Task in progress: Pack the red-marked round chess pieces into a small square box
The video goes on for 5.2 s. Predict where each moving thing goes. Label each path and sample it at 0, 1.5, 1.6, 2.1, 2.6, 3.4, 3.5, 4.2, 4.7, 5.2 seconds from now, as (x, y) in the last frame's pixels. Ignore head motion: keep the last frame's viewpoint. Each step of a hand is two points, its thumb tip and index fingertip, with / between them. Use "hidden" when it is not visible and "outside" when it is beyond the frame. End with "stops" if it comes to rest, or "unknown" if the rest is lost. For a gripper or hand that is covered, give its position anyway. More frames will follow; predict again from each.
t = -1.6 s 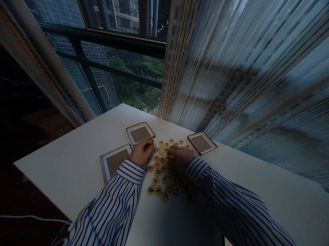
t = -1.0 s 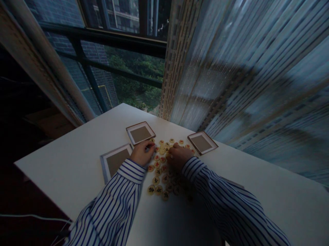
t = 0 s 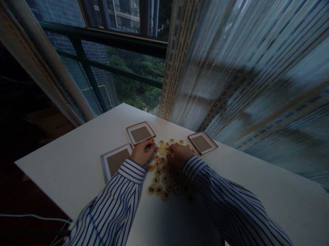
round red-marked chess piece: (168, 152) (167, 149) (166, 150) (166, 148) (168, 151) (173, 159) (175, 163) (221, 200) (247, 214) (255, 209)
left hand: (154, 146)/(155, 145) (162, 148)/(162, 148) (165, 150)/(164, 148) (166, 150)/(165, 147) (169, 154)/(167, 148) (174, 164)/(172, 157) (176, 168)/(174, 160) (236, 210)/(219, 197) (247, 209)/(241, 208) (220, 213)/(223, 195)
right hand: (168, 156)/(169, 152) (168, 154)/(167, 148) (168, 155)/(165, 148) (166, 153)/(164, 147) (167, 155)/(167, 149) (175, 161)/(171, 159) (178, 168)/(172, 162) (221, 208)/(214, 193) (250, 221)/(242, 206) (255, 213)/(251, 203)

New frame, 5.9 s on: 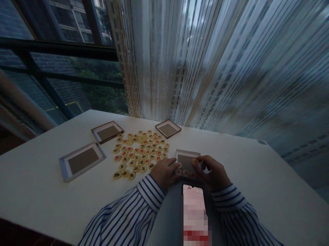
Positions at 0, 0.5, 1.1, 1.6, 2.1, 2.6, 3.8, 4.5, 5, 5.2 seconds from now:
round red-marked chess piece: (195, 163) (189, 156) (189, 159) (188, 160) (187, 162) (185, 164) stops
right hand: (195, 164)/(195, 162) (188, 156)/(188, 156) (188, 160)/(186, 160) (189, 163)/(187, 161) (187, 165)/(186, 164) (187, 165)/(186, 166) (186, 167)/(187, 170) stops

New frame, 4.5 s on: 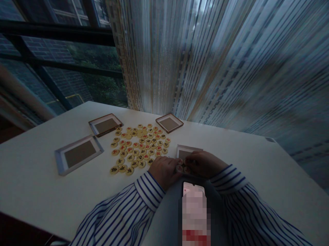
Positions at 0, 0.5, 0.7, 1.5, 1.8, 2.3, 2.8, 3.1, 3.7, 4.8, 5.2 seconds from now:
left hand: (181, 173)/(180, 161) (181, 172)/(180, 161) (180, 172)/(180, 161) (180, 173)/(179, 161) (181, 172)/(179, 161) (181, 171)/(179, 160) (180, 174)/(179, 161) (178, 165)/(177, 162) (174, 171)/(174, 172) (119, 133)/(121, 131) (120, 132)/(122, 132)
right hand: (188, 163)/(187, 167) (187, 163)/(188, 167) (188, 163)/(188, 168) (187, 163)/(185, 162) (188, 163)/(185, 162) (199, 149)/(199, 150) (202, 153)/(202, 153) (203, 148)/(205, 151) (193, 153)/(191, 153) (151, 136)/(152, 138) (144, 131)/(144, 132)

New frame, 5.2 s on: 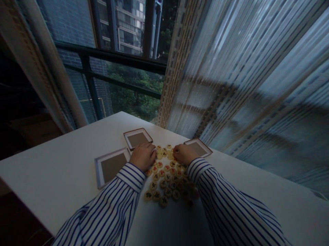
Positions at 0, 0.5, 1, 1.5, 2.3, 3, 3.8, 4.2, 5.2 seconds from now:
round red-marked chess piece: (174, 149) (174, 150) (174, 150) (175, 150) (178, 149) (175, 158) (181, 162) (185, 167) (229, 191)
left hand: (155, 151)/(155, 150) (154, 149)/(154, 148) (153, 148)/(153, 147) (151, 145)/(151, 143) (151, 146)/(152, 143) (175, 158)/(174, 157) (177, 163)/(178, 157) (181, 169)/(183, 162) (222, 187)/(214, 179)
right hand: (176, 154)/(174, 154) (175, 155)/(175, 155) (177, 157)/(176, 156) (177, 150)/(173, 147) (178, 152)/(179, 148) (176, 163)/(176, 157) (176, 165)/(178, 159) (182, 166)/(183, 165) (221, 194)/(217, 180)

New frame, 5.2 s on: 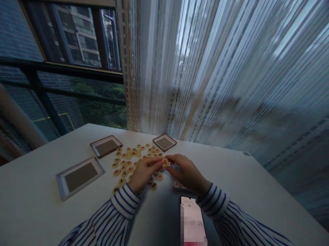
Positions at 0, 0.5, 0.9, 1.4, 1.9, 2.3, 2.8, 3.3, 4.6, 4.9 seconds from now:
round red-marked chess piece: (165, 162) (181, 164) (185, 164) (193, 166) (190, 173) (189, 178) stops
left hand: (165, 162)/(165, 160) (180, 165)/(178, 162) (178, 166)/(178, 165) (175, 172)/(175, 166) (174, 174)/(175, 167) (174, 173)/(175, 168) (173, 173)/(176, 170) stops
right hand: (167, 168)/(164, 159) (179, 169)/(177, 161) (186, 168)/(183, 163) (194, 169)/(189, 165) (193, 176)/(190, 176) (192, 179)/(192, 182) (189, 178)/(191, 183) (190, 179)/(191, 183) (191, 181)/(191, 184) (191, 179)/(190, 181)

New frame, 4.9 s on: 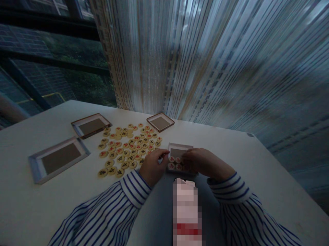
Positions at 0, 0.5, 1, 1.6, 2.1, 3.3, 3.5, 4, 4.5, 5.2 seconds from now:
left hand: (166, 155)/(170, 154) (160, 148)/(161, 148) (144, 138)/(145, 136) (135, 139)/(135, 140) (133, 148)/(134, 145) (136, 157)/(138, 151) (137, 157)/(139, 151) (138, 159)/(140, 152) (137, 160)/(139, 154) (138, 161)/(140, 155)
right hand: (187, 161)/(186, 163) (188, 139)/(190, 143) (193, 138)/(187, 133) (192, 139)/(190, 139) (187, 134)/(189, 131) (169, 158)/(164, 149) (169, 159)/(164, 150) (168, 159)/(164, 152) stops

